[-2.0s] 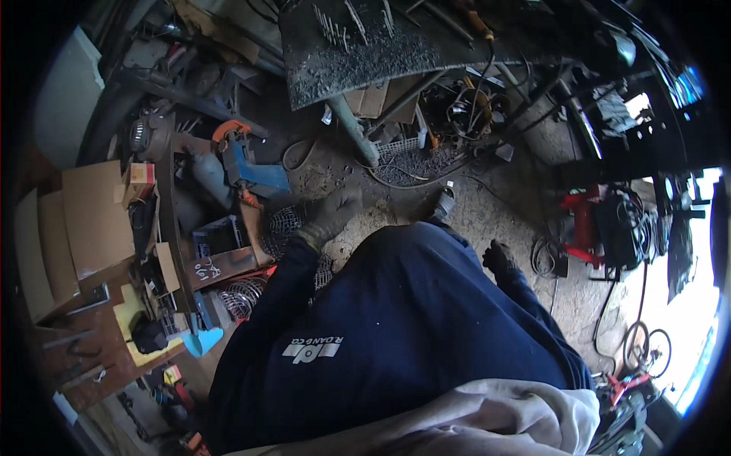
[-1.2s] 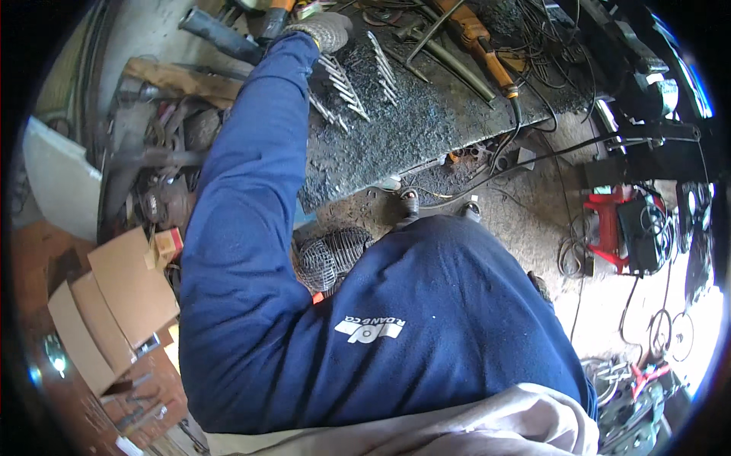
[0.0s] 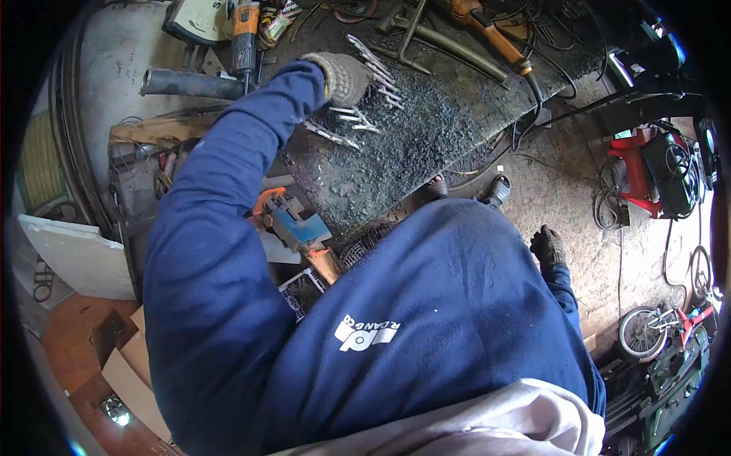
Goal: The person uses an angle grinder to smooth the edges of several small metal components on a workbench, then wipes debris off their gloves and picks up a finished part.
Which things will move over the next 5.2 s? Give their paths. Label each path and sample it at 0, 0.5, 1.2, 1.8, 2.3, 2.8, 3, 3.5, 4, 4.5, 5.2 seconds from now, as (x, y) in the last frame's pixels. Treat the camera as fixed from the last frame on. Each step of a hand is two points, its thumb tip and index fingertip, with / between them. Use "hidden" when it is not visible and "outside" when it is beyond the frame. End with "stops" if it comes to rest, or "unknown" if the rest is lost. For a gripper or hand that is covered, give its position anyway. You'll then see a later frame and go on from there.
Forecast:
left hand: (349, 95)/(357, 85) (328, 72)/(327, 69) (333, 62)/(334, 52) (361, 110)/(358, 102) (328, 61)/(333, 50) (333, 63)/(343, 53) (316, 59)/(320, 57) (334, 62)/(341, 52) (363, 106)/(358, 98) (368, 124)/(366, 112) (376, 130)/(372, 117)
right hand: (543, 223)/(541, 231) (545, 219)/(542, 226) (543, 221)/(541, 231) (540, 225)/(535, 231) (547, 218)/(544, 226) (543, 227)/(541, 236) (546, 224)/(542, 232) (545, 224)/(541, 232) (545, 211)/(541, 217) (542, 229)/(538, 237) (547, 208)/(544, 217)

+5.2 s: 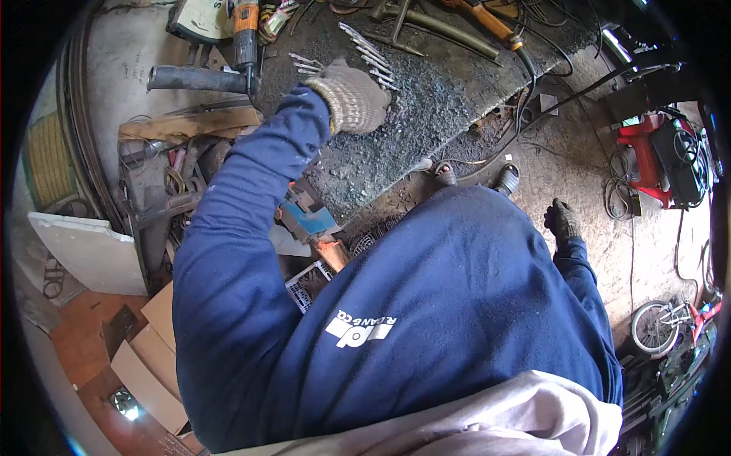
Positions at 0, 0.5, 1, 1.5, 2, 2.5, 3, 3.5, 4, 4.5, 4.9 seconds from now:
T-shaped metal chipping hammer: (401, 19) (401, 19) (401, 19) (401, 19) (401, 19) (401, 19) outside (286, 14) (290, 33) (294, 48) (294, 48)
left hand: (376, 111)/(373, 101) (349, 118)/(355, 107) (362, 110)/(359, 105) (377, 67)/(387, 59) (395, 96)/(400, 83) (382, 56)/(377, 49) (393, 14)/(376, 2) (267, 44)/(264, 35) (328, 17)/(332, 7) (377, 36)/(371, 28) (383, 72)/(381, 67)
right hand: (556, 195)/(553, 204) (538, 224)/(540, 229) (558, 208)/(554, 214) (556, 206)/(552, 215) (556, 208)/(552, 215) (558, 206)/(553, 213) (559, 217)/(554, 222) (565, 221)/(560, 229) (565, 206)/(562, 213) (557, 213)/(552, 220) (561, 205)/(557, 212)

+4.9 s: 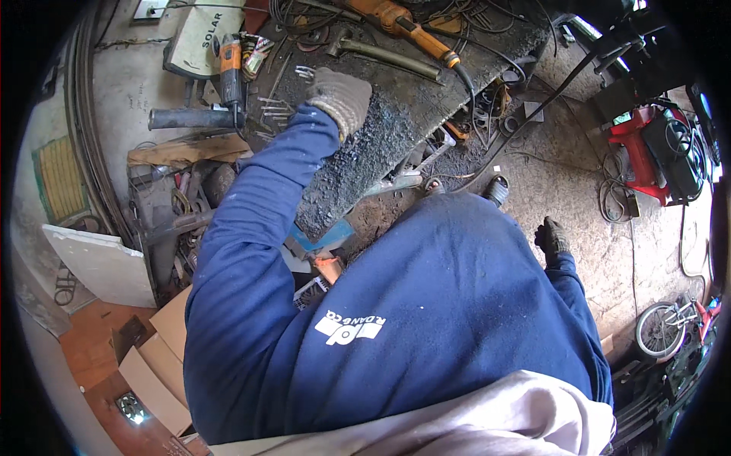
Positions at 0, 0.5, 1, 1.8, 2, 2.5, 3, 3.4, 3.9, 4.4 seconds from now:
left hand: (349, 102)/(349, 96) (356, 86)/(352, 83) (358, 84)/(357, 79) (363, 106)/(364, 100) (363, 89)/(370, 75) (353, 145)/(357, 128) (342, 160)/(339, 151) (347, 132)/(334, 124) (343, 132)/(343, 123) (342, 160)/(342, 136)
right hand: (547, 214)/(543, 222) (550, 211)/(546, 219) (547, 215)/(542, 223) (551, 211)/(548, 219) (553, 195)/(550, 202) (537, 196)/(537, 198) (385, 130)/(387, 100) (394, 138)/(394, 111) (403, 142)/(394, 118) (423, 127)/(417, 104)

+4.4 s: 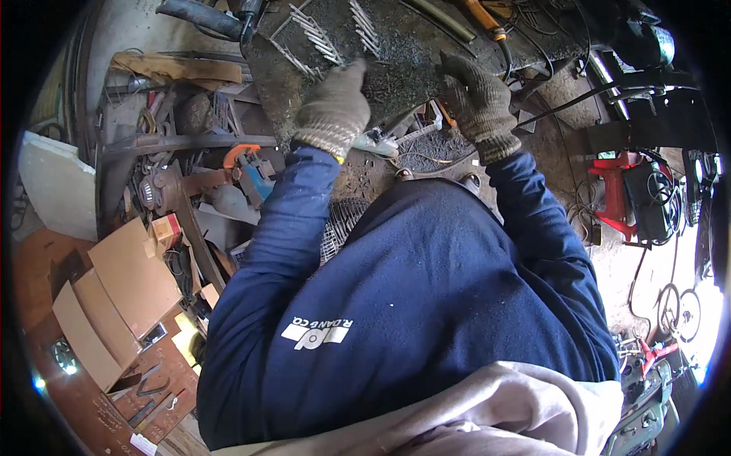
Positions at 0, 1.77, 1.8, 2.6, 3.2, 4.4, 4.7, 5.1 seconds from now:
pile of dark metal slag chips: (397, 78) (400, 74) (400, 71) (397, 90) (403, 89) (402, 93) (404, 89) (413, 91)
left hand: (349, 94)/(355, 72) (396, 109)/(414, 92) (394, 105)/(415, 89) (347, 107)/(356, 77) (372, 83)/(385, 63) (358, 111)/(370, 87) (390, 125)/(399, 109) (388, 110)/(404, 89)
right hand: (449, 80)/(450, 59) (420, 104)/(407, 97) (416, 105)/(405, 97) (408, 98)/(394, 90) (428, 100)/(404, 92) (420, 100)/(399, 91) (418, 106)/(402, 99) (420, 105)/(406, 95)

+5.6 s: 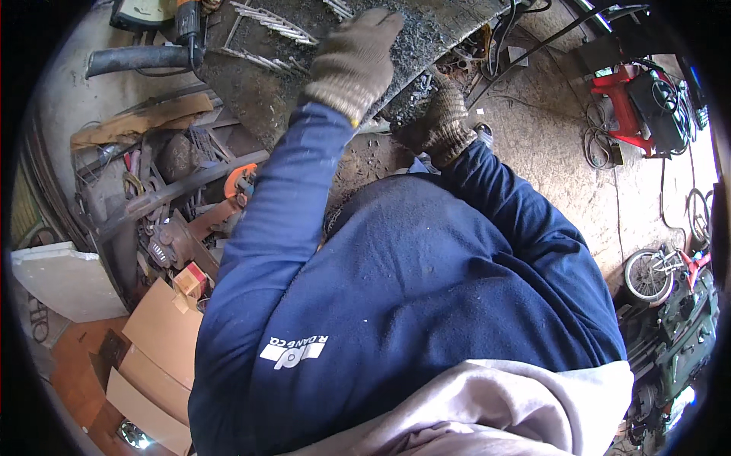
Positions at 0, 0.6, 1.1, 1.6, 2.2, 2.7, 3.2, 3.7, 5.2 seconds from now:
pile of dark metal slag chips: (413, 100) (411, 103) (409, 107) (410, 108) (412, 109) (406, 112) (406, 112) (409, 113) (402, 114)
left hand: (375, 39)/(394, 14) (343, 97)/(339, 75) (277, 53)/(278, 32) (254, 42)/(257, 43) (257, 54)/(271, 52) (270, 53)/(283, 55) (282, 57)/(293, 56) (273, 46)/(290, 43) (304, 99)/(298, 53)
right hand: (425, 62)/(396, 62) (421, 68)/(395, 65) (420, 70)/(394, 67) (417, 71)/(396, 68) (418, 70)/(398, 68) (419, 71)/(399, 68) (419, 72)/(400, 68) (422, 75)/(400, 69) (411, 78)/(390, 74)

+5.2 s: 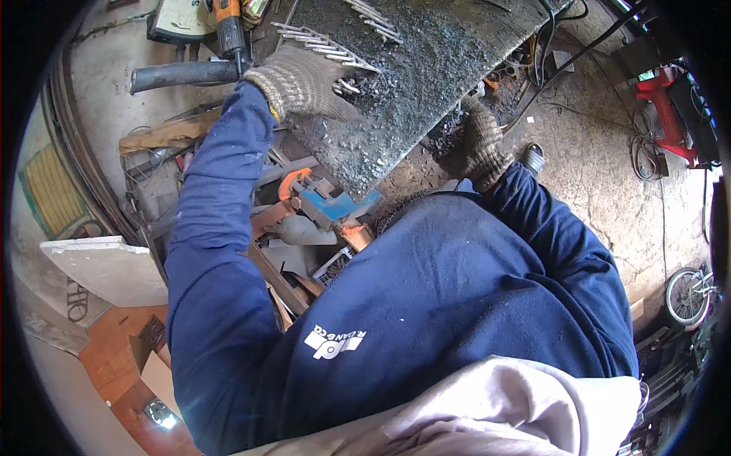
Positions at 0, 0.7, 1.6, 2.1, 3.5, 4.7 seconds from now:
left hand: (349, 118)/(341, 72) (311, 98)/(303, 64) (371, 97)/(367, 72) (366, 117)/(353, 81) (399, 121)/(395, 96) (391, 118)/(386, 92)
right hand: (454, 94)/(433, 91) (460, 93)/(437, 89) (443, 103)/(420, 100) (442, 103)/(419, 101) (442, 99)/(416, 98) (450, 97)/(418, 99)

